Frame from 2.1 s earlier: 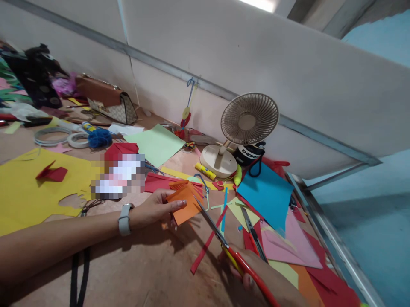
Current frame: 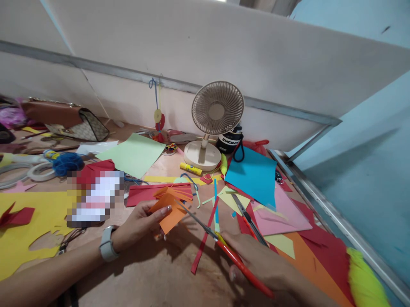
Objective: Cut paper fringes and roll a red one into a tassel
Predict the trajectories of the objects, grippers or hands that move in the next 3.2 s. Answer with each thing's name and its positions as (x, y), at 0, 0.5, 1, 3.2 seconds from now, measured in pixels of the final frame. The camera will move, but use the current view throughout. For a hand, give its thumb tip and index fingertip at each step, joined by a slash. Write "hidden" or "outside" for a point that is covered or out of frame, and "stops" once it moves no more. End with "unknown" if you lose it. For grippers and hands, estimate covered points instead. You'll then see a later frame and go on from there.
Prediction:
right hand: (224, 275)/(219, 252) (221, 262)/(217, 258) (224, 269)/(215, 247) (222, 257)/(221, 265)

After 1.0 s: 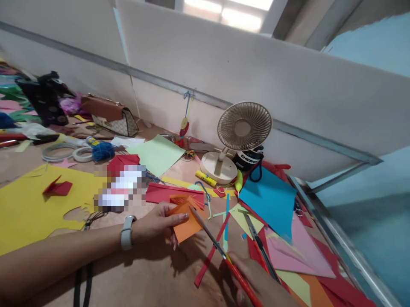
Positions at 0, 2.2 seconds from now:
right hand: (232, 291)/(223, 265) (232, 277)/(229, 286)

